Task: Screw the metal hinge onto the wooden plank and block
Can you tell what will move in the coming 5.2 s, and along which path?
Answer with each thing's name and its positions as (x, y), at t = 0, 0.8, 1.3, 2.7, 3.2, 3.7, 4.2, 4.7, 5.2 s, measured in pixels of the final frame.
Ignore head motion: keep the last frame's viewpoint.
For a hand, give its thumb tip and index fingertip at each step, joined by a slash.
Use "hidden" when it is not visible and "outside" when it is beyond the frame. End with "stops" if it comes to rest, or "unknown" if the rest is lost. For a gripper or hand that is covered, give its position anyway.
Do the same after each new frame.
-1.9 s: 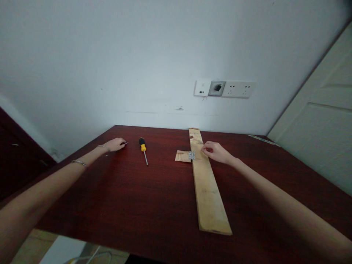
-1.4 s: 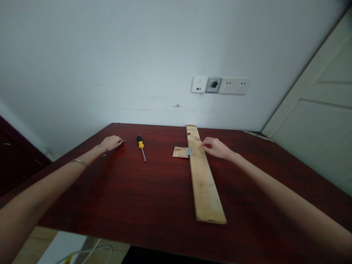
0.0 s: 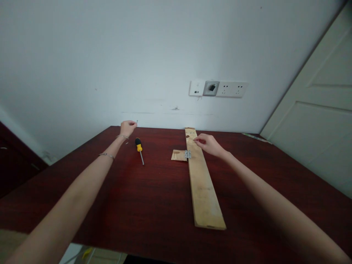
small metal screw: (137, 122) (182, 138) (184, 140) (185, 153) stops
left hand: (136, 125)/(137, 125) (181, 140)/(181, 141) (183, 142)/(184, 143) (183, 163)/(186, 146) stops
right hand: (196, 142)/(193, 143) (185, 138)/(182, 137) (183, 141)/(183, 141) (186, 156)/(186, 156) stops

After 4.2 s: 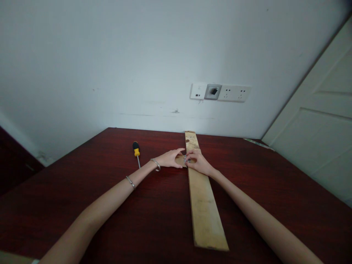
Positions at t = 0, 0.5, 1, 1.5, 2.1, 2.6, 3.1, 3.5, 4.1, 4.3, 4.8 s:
left hand: (182, 169)/(186, 150) (182, 169)/(186, 151) (182, 169)/(185, 151) (182, 169)/(185, 152) (182, 170)/(186, 152) (182, 169)/(186, 152) (181, 170)/(186, 151) (181, 166)/(185, 150) (138, 140)/(133, 141) (141, 144)/(134, 148) (140, 145)/(137, 148)
right hand: (186, 163)/(185, 163) (186, 163)/(185, 163) (186, 163)/(185, 163) (186, 163)/(185, 163) (185, 163)/(185, 163) (185, 165)/(185, 162) (194, 153)/(194, 153) (194, 152)/(193, 153) (192, 148)/(191, 148) (190, 147)/(189, 148) (197, 143)/(195, 142)

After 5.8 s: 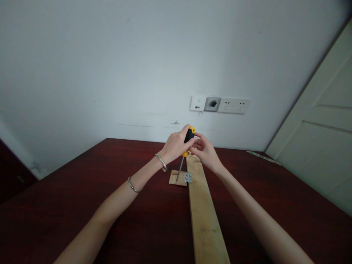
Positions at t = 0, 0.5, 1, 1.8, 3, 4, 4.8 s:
black and yellow screwdriver: (185, 152) (191, 150) (195, 148) (194, 149) (192, 151) stops
left hand: (194, 138)/(190, 126) (185, 140)/(187, 133) (183, 184)/(185, 168) (182, 188)/(183, 172) stops
right hand: (188, 147)/(191, 135) (192, 147)/(198, 132) (197, 145)/(203, 130) (195, 146)/(200, 130) (192, 148)/(196, 132) (190, 150)/(193, 132) (188, 145)/(189, 131)

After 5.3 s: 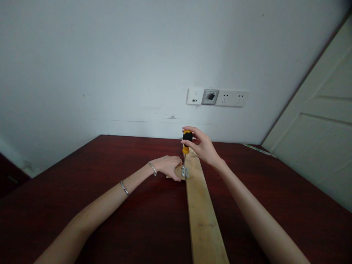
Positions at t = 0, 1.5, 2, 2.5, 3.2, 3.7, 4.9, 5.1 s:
right hand: (182, 142)/(181, 128) (187, 141)/(184, 133) (190, 143)/(182, 131) (190, 145)/(182, 130) (186, 145)/(185, 131) (186, 146)/(187, 131) (190, 144)/(184, 130) (185, 146)/(183, 132)

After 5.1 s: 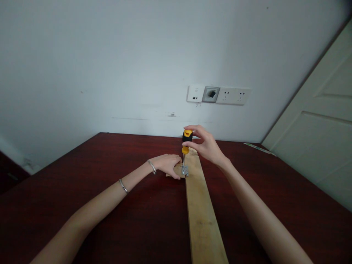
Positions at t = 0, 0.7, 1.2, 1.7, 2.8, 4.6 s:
black and yellow screwdriver: (185, 150) (185, 149) (185, 149) (191, 143) (188, 151) (189, 151)
right hand: (185, 144)/(183, 130) (184, 143)/(184, 130) (184, 144)/(184, 130) (192, 137)/(196, 120) (189, 144)/(191, 127) (196, 143)/(191, 126)

